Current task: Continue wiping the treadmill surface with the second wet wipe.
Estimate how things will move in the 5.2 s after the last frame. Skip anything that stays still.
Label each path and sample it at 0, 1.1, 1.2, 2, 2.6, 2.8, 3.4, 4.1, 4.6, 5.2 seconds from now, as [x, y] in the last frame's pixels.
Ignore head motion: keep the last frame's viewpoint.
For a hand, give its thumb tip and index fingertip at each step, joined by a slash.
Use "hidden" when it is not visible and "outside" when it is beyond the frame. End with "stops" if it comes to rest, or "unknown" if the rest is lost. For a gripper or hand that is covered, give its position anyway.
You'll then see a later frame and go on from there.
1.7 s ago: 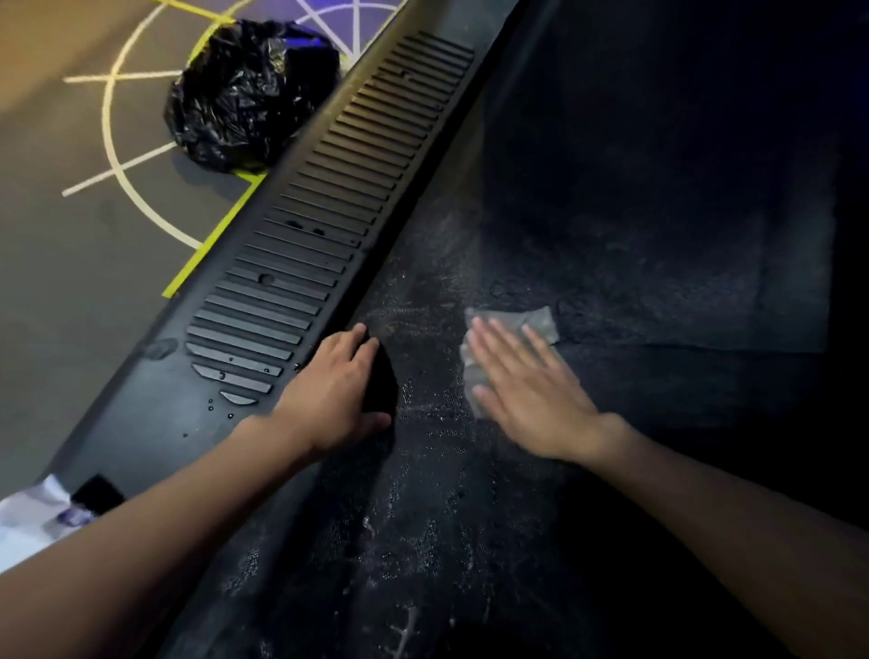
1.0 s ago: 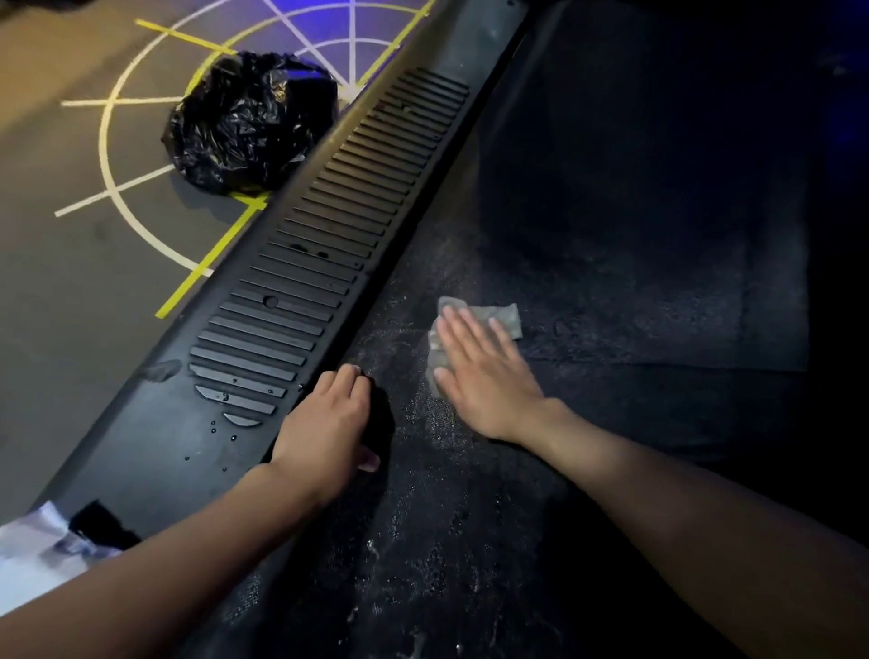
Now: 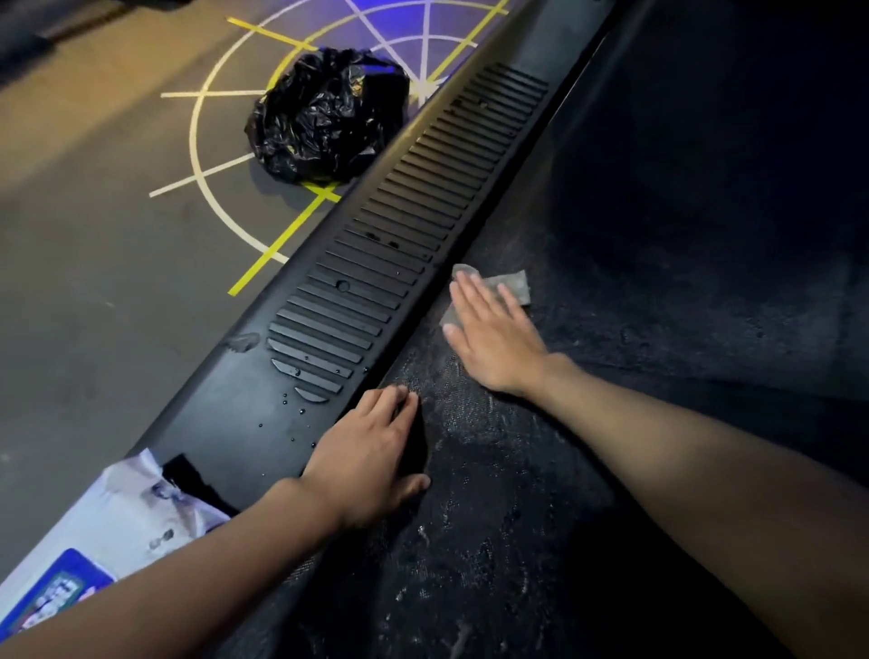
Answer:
gray wet wipe: [485, 298] [483, 380] [449, 422] [537, 458] [603, 492] [676, 464] [713, 545] [849, 575] [797, 600] [821, 623]
left hand: [437, 477]/[416, 384] [416, 508]/[392, 445] [415, 507]/[400, 437] [465, 538]/[472, 413] [507, 553]/[537, 434] [501, 549]/[539, 441] [565, 574]/[599, 476] [625, 644]/[658, 505] [626, 633]/[668, 500] [626, 630]/[666, 498]
right hand: [446, 325]/[457, 278] [447, 415]/[445, 360] [421, 492]/[415, 434] [511, 515]/[498, 447] [558, 565]/[558, 484] [625, 495]/[635, 429] [675, 593]/[667, 524] [779, 587]/[793, 536] [730, 615]/[750, 555] [737, 618]/[773, 569]

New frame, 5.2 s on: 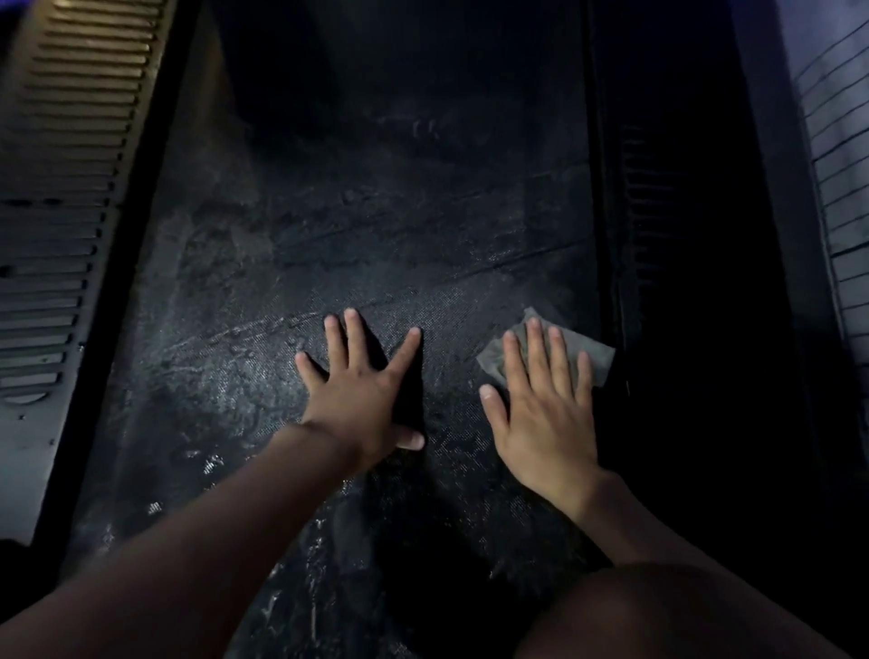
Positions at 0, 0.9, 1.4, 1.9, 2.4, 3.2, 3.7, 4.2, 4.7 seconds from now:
gray wet wipe: [545, 355] [555, 398] [552, 379] [507, 466] [471, 399] [398, 403] [323, 460] [265, 484] [245, 407]
left hand: [419, 438]/[413, 322] [434, 512]/[424, 378] [430, 508]/[425, 381] [432, 507]/[402, 425] [373, 508]/[366, 397] [284, 512]/[269, 396] [255, 508]/[228, 389] [217, 514]/[180, 432] [192, 504]/[152, 437]
right hand: [488, 384]/[514, 335] [512, 422]/[525, 365] [525, 398]/[521, 348] [477, 502]/[455, 446] [437, 429]/[433, 371] [353, 432]/[363, 370] [284, 505]/[283, 434] [243, 527]/[230, 459] [203, 447]/[212, 381]

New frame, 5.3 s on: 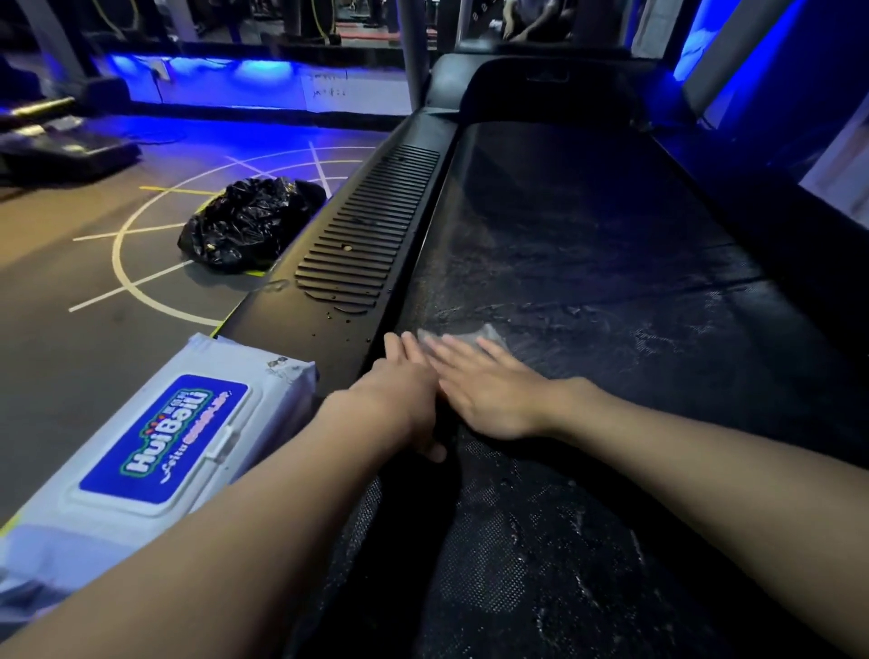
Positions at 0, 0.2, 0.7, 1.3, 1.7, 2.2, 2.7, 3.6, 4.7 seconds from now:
gray wet wipe: [462, 345] [442, 336] [436, 363] [446, 418] [476, 434] [538, 394] [568, 429] [702, 443] [851, 438]
left hand: [436, 463]/[401, 332] [437, 455]/[410, 339] [392, 446]/[404, 344] [364, 432]/[359, 443] [397, 433]/[403, 408] [446, 449]/[442, 436] [508, 491]/[491, 408] [620, 568]/[585, 411] [769, 528]/[785, 478]
right hand: [439, 382]/[418, 344] [417, 387]/[398, 333] [408, 415]/[383, 371] [405, 485]/[390, 421] [454, 502]/[428, 441] [500, 448]/[488, 393] [529, 503]/[513, 429] [675, 495]/[639, 432] [816, 461]/[761, 420]

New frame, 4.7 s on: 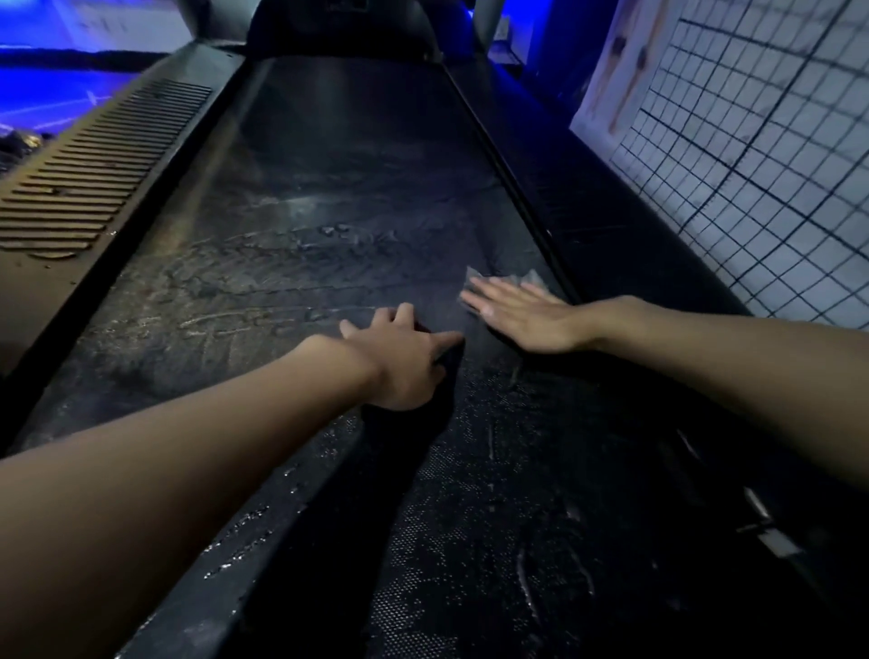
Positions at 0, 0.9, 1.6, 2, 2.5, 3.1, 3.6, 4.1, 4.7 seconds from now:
gray wet wipe: [505, 289] [552, 390] [486, 400] [433, 438] [390, 384] [280, 477] [195, 507] [185, 493] [125, 432]
left hand: [440, 366]/[462, 329] [451, 392]/[470, 368] [392, 405]/[410, 353] [350, 408]/[350, 359] [282, 422]/[287, 363] [176, 439]/[195, 377] [109, 458]/[140, 399] [109, 504]/[121, 400] outside/[9, 507]
right hand: [478, 310]/[459, 291] [527, 456]/[498, 386] [449, 489]/[432, 406] [408, 528]/[385, 438] [353, 456]/[342, 388] [258, 587]/[219, 496] [180, 501]/[153, 439] [154, 604]/[125, 504] [58, 540]/[76, 439]

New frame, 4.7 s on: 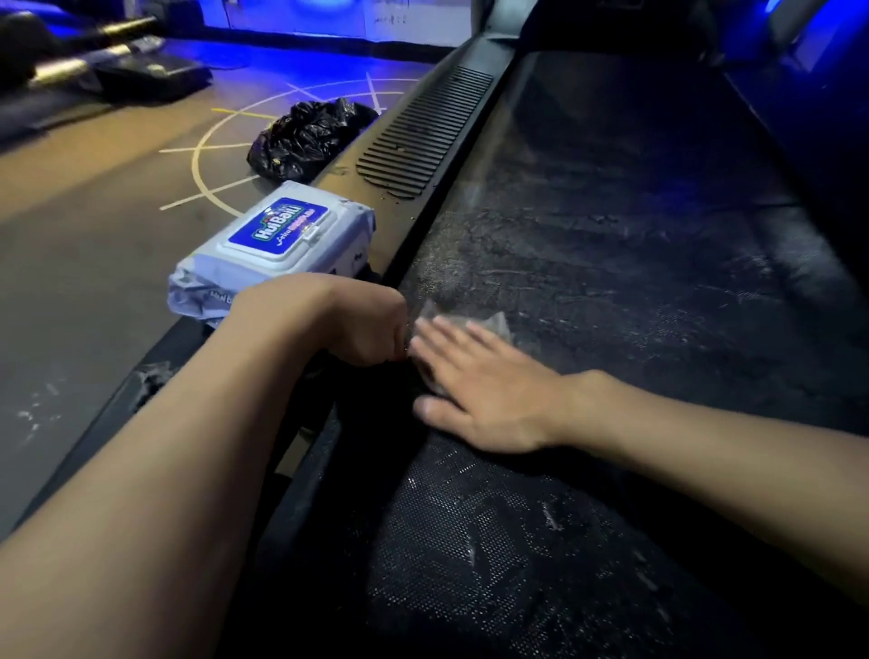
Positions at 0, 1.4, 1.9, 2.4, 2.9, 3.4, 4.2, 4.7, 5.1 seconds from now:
gray wet wipe: [459, 340] [427, 410] [450, 385] [497, 469] [578, 418] [634, 505] [853, 508] outside outside
left hand: [382, 349]/[383, 365] [415, 318]/[423, 322] [389, 387]/[422, 372] [407, 409]/[436, 375] [489, 431]/[478, 401] [567, 499]/[541, 431] [694, 580]/[697, 498] outside/[786, 594] outside/[785, 614]
right hand: [415, 400]/[416, 334] [383, 482]/[370, 427] [408, 446]/[392, 389] [476, 552]/[443, 465] [537, 475]/[520, 396] [613, 599]/[568, 484] [820, 568]/[764, 469] outside/[822, 505] outside

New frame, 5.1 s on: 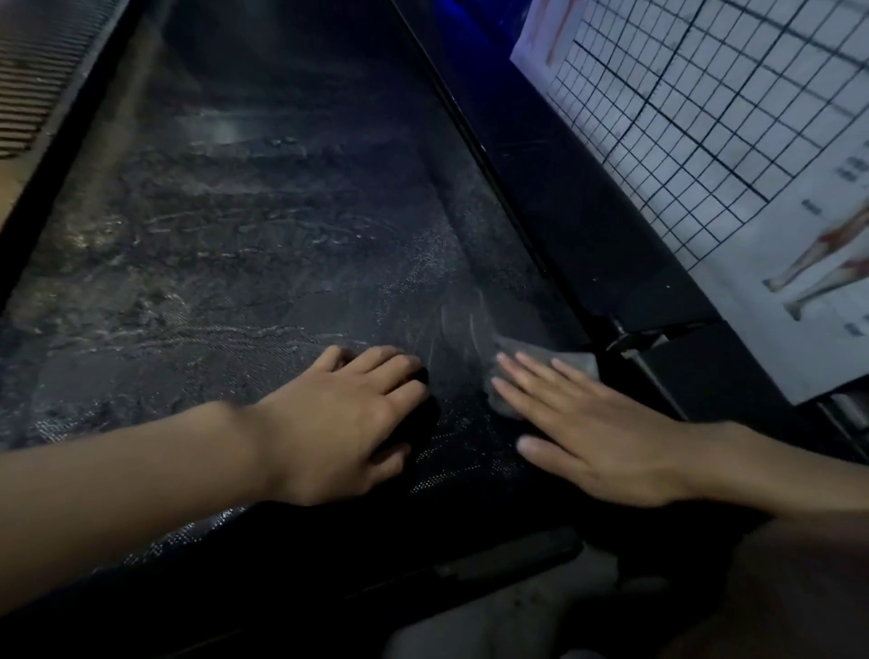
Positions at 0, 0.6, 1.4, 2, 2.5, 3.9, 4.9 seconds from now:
gray wet wipe: [543, 378] [555, 401] [389, 410] [225, 445] [98, 488] [486, 354] [435, 290]
left hand: [411, 453]/[422, 400] [442, 462]/[470, 417] [298, 451]/[319, 393] [119, 413]/[159, 357] [42, 431]/[109, 388] [312, 375]/[339, 367] [168, 343]/[161, 322]
right hand: [521, 440]/[493, 368] [536, 463]/[505, 394] [373, 462]/[337, 414] [205, 512]/[153, 464] [65, 553]/[30, 505] [439, 371]/[450, 320] [394, 291]/[419, 256]

